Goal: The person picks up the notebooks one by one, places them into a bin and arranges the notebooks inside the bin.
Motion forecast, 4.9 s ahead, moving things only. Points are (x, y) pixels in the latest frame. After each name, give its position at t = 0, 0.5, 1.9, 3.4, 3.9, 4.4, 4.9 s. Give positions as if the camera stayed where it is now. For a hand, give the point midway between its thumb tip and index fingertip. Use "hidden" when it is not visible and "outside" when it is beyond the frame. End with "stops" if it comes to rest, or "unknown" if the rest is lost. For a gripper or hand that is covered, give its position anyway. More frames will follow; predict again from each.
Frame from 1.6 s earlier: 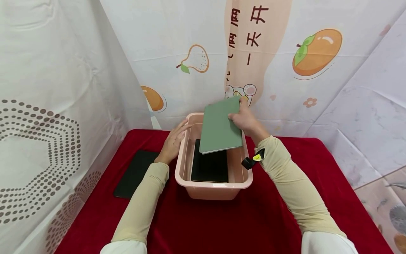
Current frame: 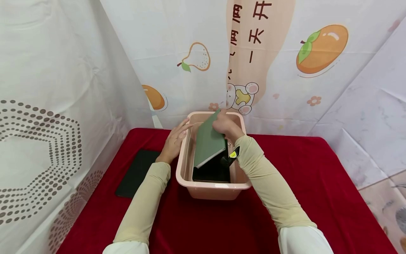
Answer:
green notebook: (210, 140) (211, 147) hidden (213, 158) stops
left hand: (187, 128) (187, 128) (187, 127) (188, 127) (188, 122) (185, 118) (184, 117)

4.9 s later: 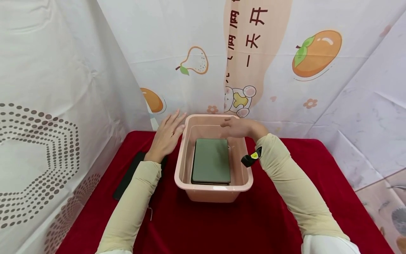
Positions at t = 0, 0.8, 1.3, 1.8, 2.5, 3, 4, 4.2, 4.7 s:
black notebook with ribbon bookmark: (133, 175) (133, 175) (133, 175) (133, 175) (133, 175) (133, 175) (133, 175) (149, 186) (148, 185)
left hand: (182, 120) (179, 123) (179, 125) (170, 129) (161, 140) (155, 145) (148, 162) (145, 165) (134, 170)
right hand: (218, 129) (236, 137) (237, 139) stops

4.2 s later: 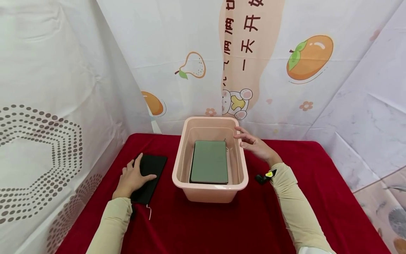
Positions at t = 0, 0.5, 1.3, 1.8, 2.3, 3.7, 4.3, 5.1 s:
black notebook with ribbon bookmark: (145, 179) (144, 179) (143, 177) (144, 177) (145, 177) (145, 173) (145, 168) (143, 157)
left hand: (145, 165) (135, 171) (129, 177) (131, 176) (133, 172) (135, 163) (133, 157) (127, 147)

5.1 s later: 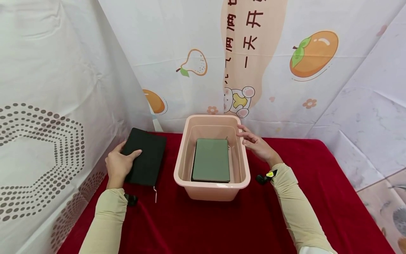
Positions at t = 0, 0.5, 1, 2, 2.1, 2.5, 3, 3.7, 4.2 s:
black notebook with ribbon bookmark: (143, 157) (142, 150) (141, 143) (148, 135) (150, 133) (157, 131) (163, 122) (175, 118) (186, 116)
left hand: (129, 145) (127, 139) (126, 131) (132, 120) (133, 119) (142, 116) (148, 108) (156, 104) (166, 102)

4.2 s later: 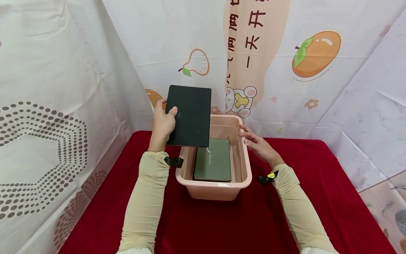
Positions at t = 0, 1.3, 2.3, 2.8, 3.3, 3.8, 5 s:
black notebook with ribbon bookmark: (188, 116) (206, 121) (213, 133) (214, 137) (214, 143) (214, 147) (214, 152)
left hand: (169, 102) (187, 107) (196, 115) (197, 119) (199, 124) (200, 130) (202, 135)

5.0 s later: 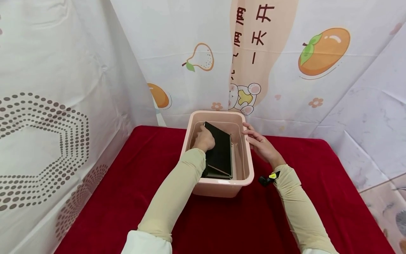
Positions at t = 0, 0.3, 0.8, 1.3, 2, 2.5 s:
left hand: (204, 131) (204, 134) (204, 134) (218, 125) (225, 112) (218, 100)

